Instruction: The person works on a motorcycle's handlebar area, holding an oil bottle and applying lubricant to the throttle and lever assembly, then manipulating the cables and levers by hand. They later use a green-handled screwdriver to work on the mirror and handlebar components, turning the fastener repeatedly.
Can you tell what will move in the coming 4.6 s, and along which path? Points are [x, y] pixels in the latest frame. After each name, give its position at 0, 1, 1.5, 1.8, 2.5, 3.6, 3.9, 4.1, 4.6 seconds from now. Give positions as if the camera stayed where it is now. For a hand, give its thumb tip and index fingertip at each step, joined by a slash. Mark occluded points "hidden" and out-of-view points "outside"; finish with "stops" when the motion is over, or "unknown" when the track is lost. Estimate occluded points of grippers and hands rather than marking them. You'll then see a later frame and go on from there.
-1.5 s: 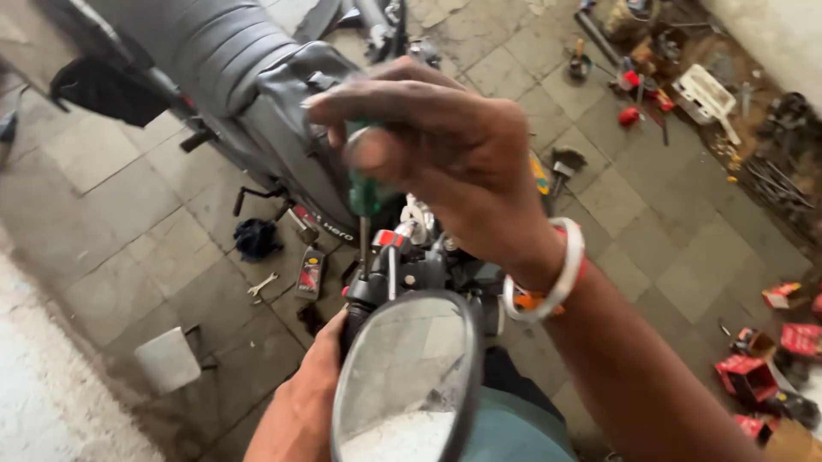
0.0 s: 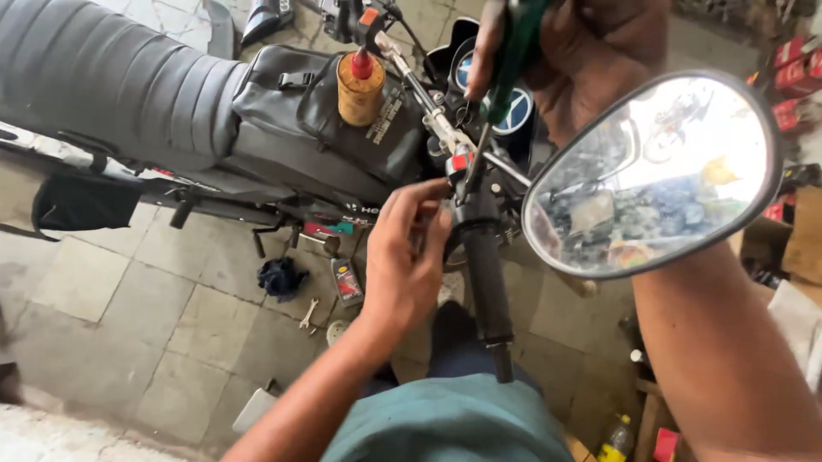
green-handled screwdriver: [498, 96] [557, 100] [570, 94] [571, 97] [573, 102] [585, 143] [602, 108] [592, 102] [580, 91]
left hand: [449, 214]/[445, 187] [542, 142]/[537, 135] [512, 139]/[510, 128] [502, 136]/[506, 129] [496, 133]/[505, 130] [479, 169]/[487, 161] [481, 162]/[472, 152] [502, 142]/[504, 115] [511, 123]/[520, 108]
right hand: [558, 16]/[533, 10] [621, 36]/[614, 4] [605, 41]/[608, 9] [598, 48]/[602, 10] [598, 56]/[597, 16] [671, 13]/[632, 102] [657, 27]/[572, 64] [627, 29]/[572, 21] [606, 37]/[566, 11]

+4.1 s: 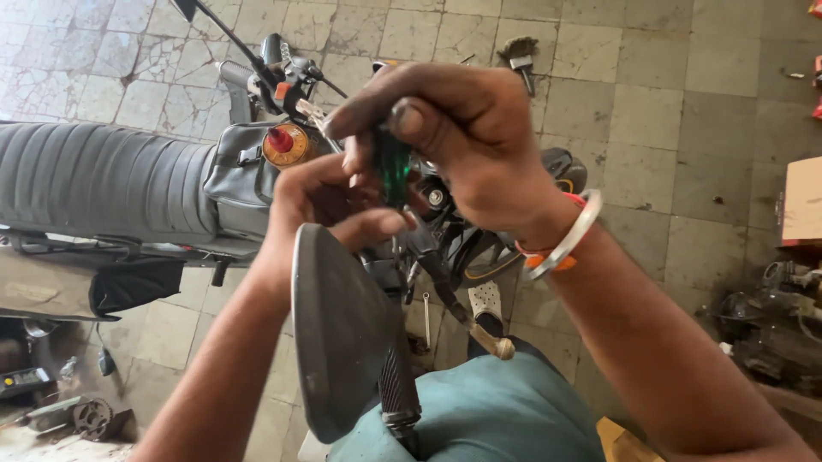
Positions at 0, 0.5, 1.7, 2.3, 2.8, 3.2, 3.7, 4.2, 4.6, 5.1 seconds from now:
green-handled screwdriver: [396, 190] [382, 180] [383, 178] [390, 179] [387, 182] [386, 178] [384, 173] [386, 169] [385, 169] [401, 169]
left hand: [392, 211]/[394, 179] [385, 196]/[397, 175] [385, 194]/[392, 161] [386, 191]/[400, 158] [392, 203]/[391, 156] [388, 195]/[387, 156] [387, 192]/[399, 152] [394, 201]/[396, 164] [399, 201]/[399, 176] [313, 202]/[313, 225]
right hand: [390, 117]/[350, 116] [375, 129]/[343, 107] [380, 118]/[346, 101] [381, 117]/[354, 97] [388, 139]/[364, 105] [383, 140]/[358, 100] [376, 124]/[355, 94] [382, 121]/[350, 89] [384, 122]/[352, 86] [400, 110]/[376, 75]

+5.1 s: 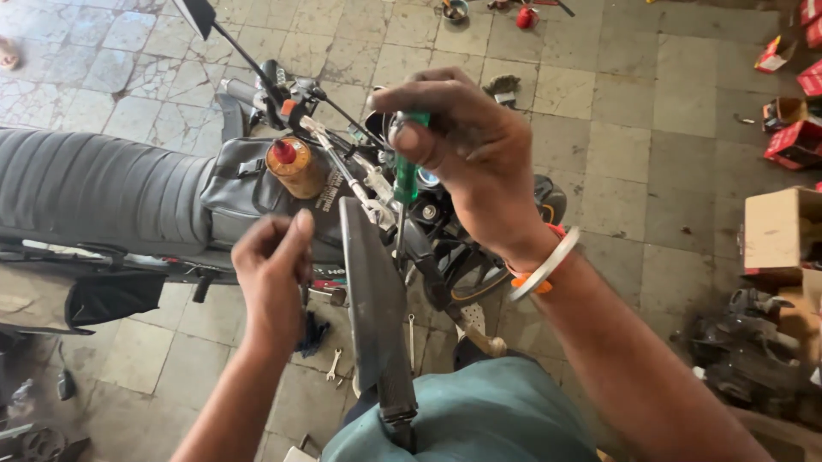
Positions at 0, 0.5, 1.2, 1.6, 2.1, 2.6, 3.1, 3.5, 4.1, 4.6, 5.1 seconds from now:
green-handled screwdriver: [405, 187] [416, 162] [436, 259] [437, 257] [429, 263] [430, 251] [432, 250] [431, 249] [440, 253] [431, 252] [467, 240]
left hand: [313, 219]/[311, 242] [361, 276]/[360, 266] [357, 281]/[355, 275] [362, 278]/[358, 282] [369, 281]/[368, 300] [369, 275]/[363, 304] [369, 274]/[366, 304] [367, 275]/[354, 312] [362, 284]/[363, 310] [377, 303]/[352, 288] [378, 298]/[373, 272]
right hand: [406, 134]/[383, 103] [404, 122]/[402, 68] [410, 270]/[433, 271] [409, 270]/[432, 269] [410, 271]/[429, 277] [409, 274]/[424, 277] [398, 273]/[425, 280] [399, 273]/[427, 281] [407, 278]/[425, 280] [402, 282]/[422, 284] [420, 250]/[432, 258]

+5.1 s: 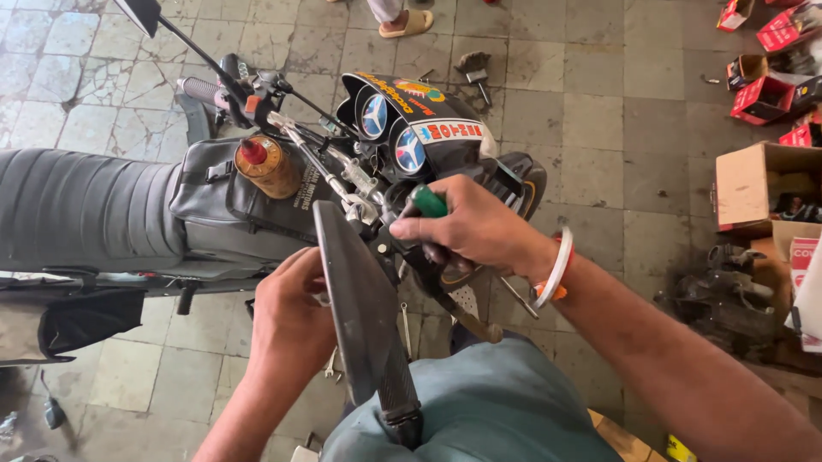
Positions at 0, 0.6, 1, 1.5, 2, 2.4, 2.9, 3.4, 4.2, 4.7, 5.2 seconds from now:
green-handled screwdriver: [443, 218] [539, 215] [564, 263] [515, 298] [343, 277] [218, 261] [210, 192] [221, 187] stops
black switch housing cover: hidden [203, 250] [208, 177] [233, 177] [235, 190] stops
black ribbed throttle grip: [397, 388] [397, 388] [397, 388] [397, 388] [397, 388] [397, 388] [397, 388] [397, 388] [396, 367] [390, 343] [382, 348]
left hand: [357, 286]/[350, 261] [231, 237]/[205, 236] [225, 175]/[192, 170] [242, 196]/[199, 180] [404, 357]/[406, 330] [231, 258]/[222, 264] [222, 199]/[208, 202] [247, 216]/[231, 218] [404, 331]/[387, 316] [406, 330]/[367, 307] [387, 321]/[328, 276]
right hand: [395, 233]/[409, 240] [489, 206]/[494, 219] [525, 241]/[533, 255] [486, 291]/[490, 305] [442, 322]/[425, 315] [453, 332]/[437, 308] [471, 319]/[465, 321] [419, 325]/[420, 277] [400, 310]/[390, 293] [396, 293]/[393, 283] [387, 289]/[385, 275]

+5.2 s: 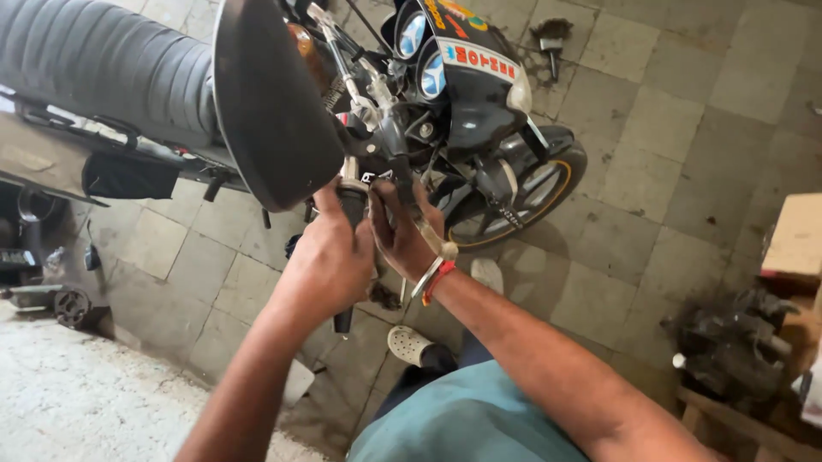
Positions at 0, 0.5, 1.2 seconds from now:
left hand: [366, 233]/[318, 173] [368, 245]/[333, 187] [367, 249]/[334, 191]

